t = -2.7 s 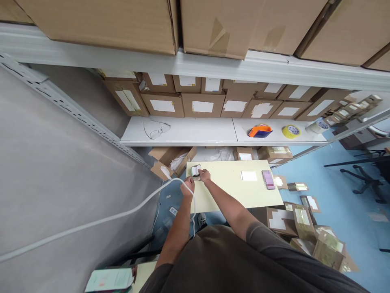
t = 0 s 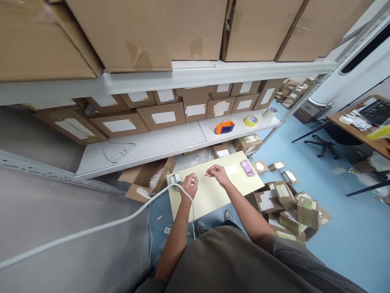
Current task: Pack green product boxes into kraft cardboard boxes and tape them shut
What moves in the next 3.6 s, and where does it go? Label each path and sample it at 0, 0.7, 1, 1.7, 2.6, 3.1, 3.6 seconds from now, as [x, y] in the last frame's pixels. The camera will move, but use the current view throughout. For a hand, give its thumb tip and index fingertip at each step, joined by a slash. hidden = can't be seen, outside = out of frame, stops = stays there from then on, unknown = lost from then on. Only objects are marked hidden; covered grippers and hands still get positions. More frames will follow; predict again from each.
orange and blue tape dispenser: [225, 127] [225, 127] [226, 124] [229, 128] [238, 181] [242, 181] [253, 193]
left hand: [194, 177]/[195, 174] [221, 160]/[222, 160] [222, 162]/[222, 163] [213, 173]/[215, 171] [212, 199]/[212, 198] [215, 217]/[217, 215] outside
right hand: [209, 170]/[210, 171] [238, 142]/[240, 145] [234, 129]/[231, 124] [232, 134]/[229, 131] [241, 185]/[239, 184] [239, 185]/[236, 182] [214, 225]/[207, 220]

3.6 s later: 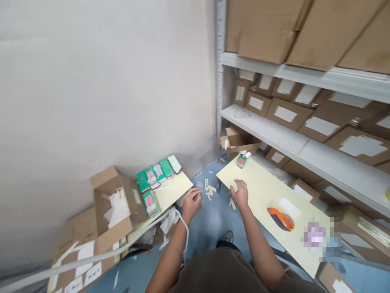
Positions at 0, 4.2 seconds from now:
kraft cardboard box with white labels: [80, 256] [143, 243]
left hand: [198, 195]/[202, 195] [110, 255]/[119, 238]
right hand: [232, 187]/[232, 181] outside/[185, 267]

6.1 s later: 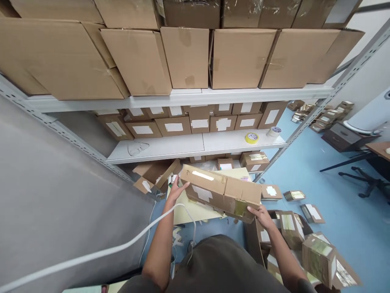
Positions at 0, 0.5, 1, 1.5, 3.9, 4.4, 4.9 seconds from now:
kraft cardboard box with white labels: [219, 193] [190, 198] [193, 197] [196, 196] hidden hidden [194, 206]
right hand: [248, 208]/[244, 207] [221, 199]/[221, 191] [215, 189]/[214, 182] [214, 191]/[214, 184] unknown

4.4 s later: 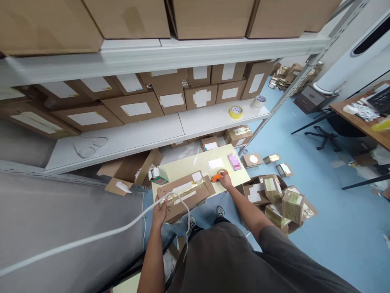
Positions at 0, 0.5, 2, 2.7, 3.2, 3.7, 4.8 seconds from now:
orange and blue tape dispenser: [218, 177] [223, 174] [196, 196] [205, 190] [202, 188] [202, 187] [227, 177]
kraft cardboard box with white labels: hidden [186, 195] [196, 193] [196, 193] [196, 193] [198, 192] [202, 188]
right hand: [220, 179]/[218, 173] [224, 180]/[223, 177] [198, 200]/[198, 192] [205, 192]/[209, 188] [203, 190]/[208, 187] [203, 189]/[208, 185] [224, 179]/[227, 177]

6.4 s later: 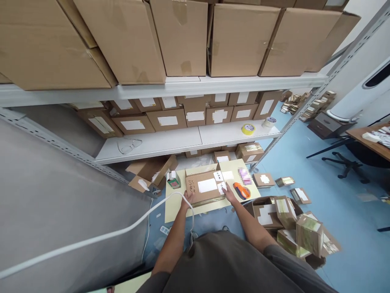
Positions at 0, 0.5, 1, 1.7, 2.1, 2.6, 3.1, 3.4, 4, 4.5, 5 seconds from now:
kraft cardboard box with white labels: [205, 186] [208, 181] [210, 184] [204, 187] [206, 191] [204, 188] [207, 195] [209, 194] [211, 218] outside hidden
right hand: [221, 186]/[223, 183] [223, 192]/[224, 184] [222, 195]/[224, 201] [222, 192]/[222, 182] [225, 189]/[220, 183] [212, 180]/[210, 171] [212, 175]/[212, 177] [213, 178]/[213, 178] [205, 198]/[199, 195] outside outside

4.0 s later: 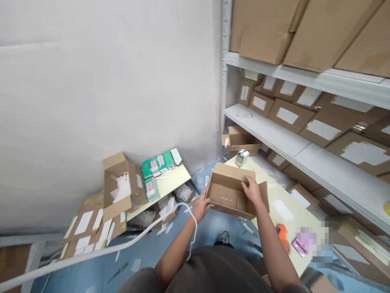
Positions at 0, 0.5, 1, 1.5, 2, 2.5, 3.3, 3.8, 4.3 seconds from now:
kraft cardboard box with white labels: [233, 192] [165, 222] [111, 239] [130, 228] [126, 228] [119, 234] [126, 231] [180, 208] [243, 204]
wad of white packing paper: hidden hidden hidden [120, 198] [123, 199] [116, 196] [117, 232] [178, 215] [239, 207]
left hand: [211, 206]/[211, 206] [149, 250]/[149, 250] [101, 267]/[99, 270] [109, 261]/[110, 260] [106, 261]/[106, 260] [103, 262]/[100, 265] [116, 258]/[117, 257] [168, 228]/[167, 231] [220, 208]/[220, 209]
right hand: [243, 182]/[242, 176] [166, 201]/[165, 192] [112, 210]/[107, 203] [118, 210]/[119, 198] [124, 207]/[120, 203] [117, 203]/[117, 201] [123, 235]/[122, 222] [188, 210]/[188, 201] [256, 216]/[258, 206]

